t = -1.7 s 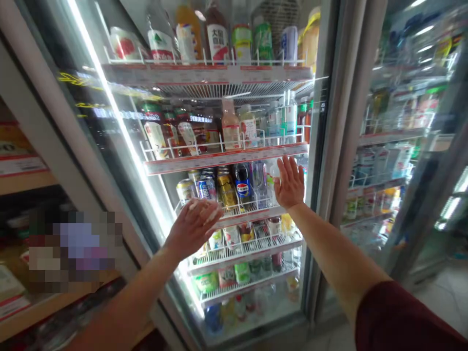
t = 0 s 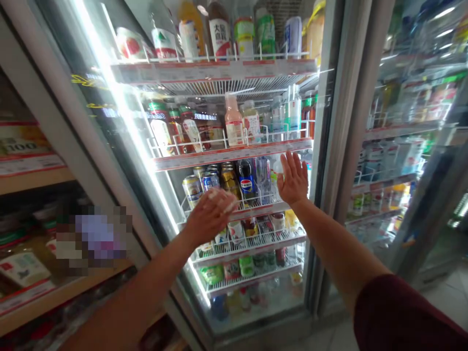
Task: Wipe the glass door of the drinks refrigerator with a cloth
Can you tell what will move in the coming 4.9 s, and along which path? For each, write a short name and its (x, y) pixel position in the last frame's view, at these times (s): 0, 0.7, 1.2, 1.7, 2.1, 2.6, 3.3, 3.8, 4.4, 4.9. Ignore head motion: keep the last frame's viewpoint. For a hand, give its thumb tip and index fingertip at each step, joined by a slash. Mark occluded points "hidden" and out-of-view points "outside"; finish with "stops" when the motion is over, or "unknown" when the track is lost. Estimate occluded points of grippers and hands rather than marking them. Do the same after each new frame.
small pale cloth: (222, 200) (178, 201) (213, 218) (193, 201) (207, 208) (212, 205) (230, 204) (223, 191) (193, 217) (197, 231)
left hand: (223, 212)/(234, 201) (193, 215)/(197, 196) (215, 229)/(229, 218) (205, 215)/(209, 198) (214, 220)/(221, 204) (219, 217)/(228, 204) (234, 215)/(245, 205) (235, 207)/(240, 193) (206, 227)/(212, 213) (206, 241)/(215, 228)

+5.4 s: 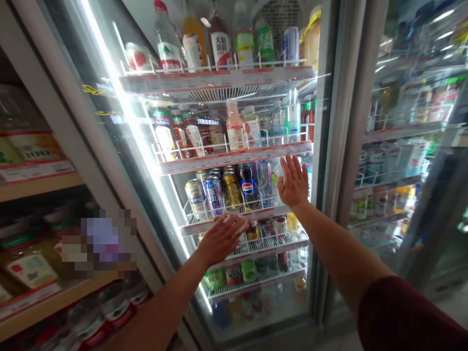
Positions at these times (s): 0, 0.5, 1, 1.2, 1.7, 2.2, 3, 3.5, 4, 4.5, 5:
small pale cloth: (234, 224) (240, 210) (248, 212) (248, 213) (238, 236) (263, 223) (258, 196) (254, 217) (280, 224) (299, 223) (263, 224)
left hand: (233, 231)/(246, 221) (244, 221)/(255, 211) (243, 223)/(260, 218) (243, 216)/(248, 208) (198, 205)/(194, 187) (202, 205)/(196, 188) stops
right hand: (280, 178)/(280, 158) (280, 177)/(279, 157) (281, 176)/(279, 158) (266, 202)/(260, 183) (251, 236)/(238, 231) (273, 221)/(258, 218) (263, 198)/(256, 184) (263, 220)/(249, 215) (282, 228)/(274, 217) (303, 223)/(311, 208) (268, 230)/(255, 222)

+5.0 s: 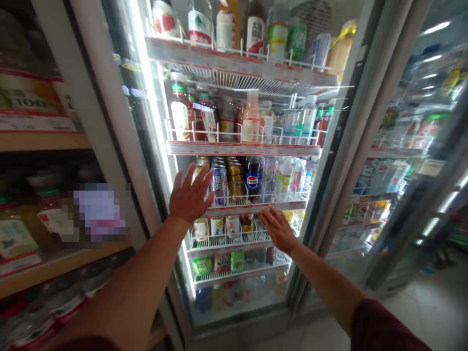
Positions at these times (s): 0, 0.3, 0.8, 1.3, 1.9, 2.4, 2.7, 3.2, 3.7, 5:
small pale cloth: (266, 216) (273, 191) (256, 199) (242, 211) (254, 185) (260, 178) (276, 181) (269, 165) (223, 158) (275, 183)
left hand: (212, 191)/(213, 172) (213, 193)/(214, 172) (213, 194)/(213, 172) (212, 194)/(213, 173) (211, 195)/(213, 174) (209, 191)/(212, 172) (203, 214)/(200, 197) (202, 220)/(197, 206) (202, 220)/(197, 206) (200, 221)/(181, 208)
right hand: (269, 223)/(260, 213) (271, 203)/(269, 189) (259, 208)/(254, 195) (246, 217)/(236, 207) (253, 197)/(250, 181) (257, 196)/(253, 181) (274, 194)/(270, 180) (266, 182)/(269, 162) (220, 178)/(210, 163) (271, 195)/(273, 179)

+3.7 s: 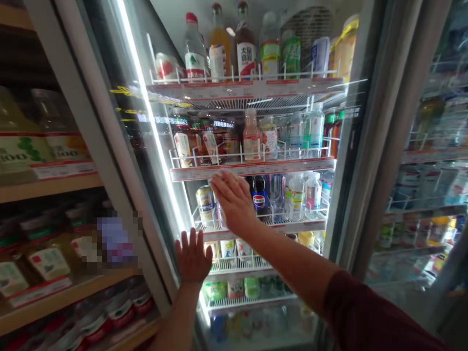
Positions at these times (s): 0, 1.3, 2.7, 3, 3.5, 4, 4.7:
small pale cloth: (222, 182) (279, 206) (297, 228) (315, 225) (322, 220) (304, 221) (266, 248)
left hand: (208, 245)/(200, 231) (206, 245)/(186, 234) stops
right hand: (219, 203)/(208, 189) (277, 219)/(275, 203) (299, 239)/(298, 225) (313, 233)/(312, 219) (321, 230)/(324, 213) (303, 230)/(304, 216) (271, 254)/(257, 244)

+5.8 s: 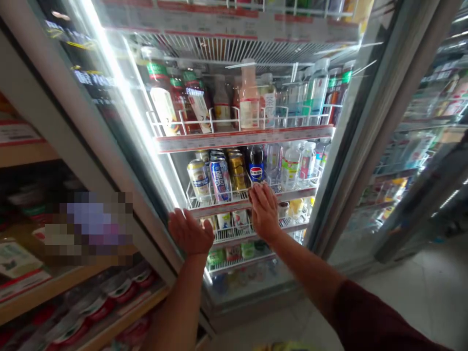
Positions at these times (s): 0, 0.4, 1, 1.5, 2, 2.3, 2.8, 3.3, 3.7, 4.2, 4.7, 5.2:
small pale cloth: (253, 195) (258, 200) (258, 192) (253, 210) (255, 218) (277, 201) (288, 195) (310, 183) (309, 185) (326, 173) (287, 153) (260, 161)
left hand: (208, 221)/(184, 209) (207, 221)/(185, 210) (208, 221)/(185, 210) (208, 221)/(185, 209) (208, 221)/(186, 210) (208, 221)/(185, 209) (208, 221)/(184, 209) (206, 220)/(182, 209) (206, 220)/(184, 211) (210, 194)/(203, 171) (207, 193)/(200, 174) (207, 193)/(202, 174)
right hand: (252, 210)/(248, 194) (258, 212)/(252, 197) (254, 209)/(251, 195) (254, 219)/(249, 207) (257, 225)/(246, 214) (276, 211)/(272, 199) (284, 205)/(284, 191) (304, 191)/(314, 176) (303, 195)/(309, 180) (319, 184)/(332, 167) (282, 168)/(289, 145) (262, 175)/(255, 155)

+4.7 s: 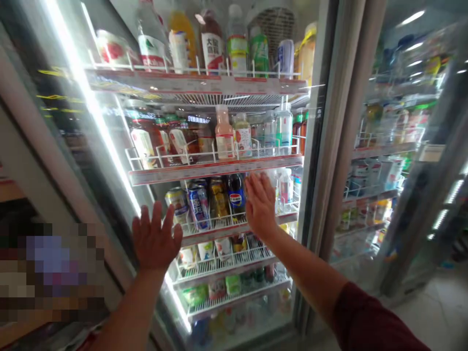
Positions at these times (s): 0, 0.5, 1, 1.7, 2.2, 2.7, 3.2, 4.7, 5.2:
small pale cloth: (252, 185) (226, 194) (215, 175) (205, 169) (232, 178) (261, 174) (283, 170) (233, 214) (234, 202)
right hand: (251, 198)/(249, 179) (231, 206)/(217, 190) (219, 188)/(200, 172) (214, 183)/(193, 167) (238, 190)/(219, 175) (260, 187)/(252, 171) (281, 184)/(278, 165) (240, 226)/(220, 218) (237, 221)/(221, 208)

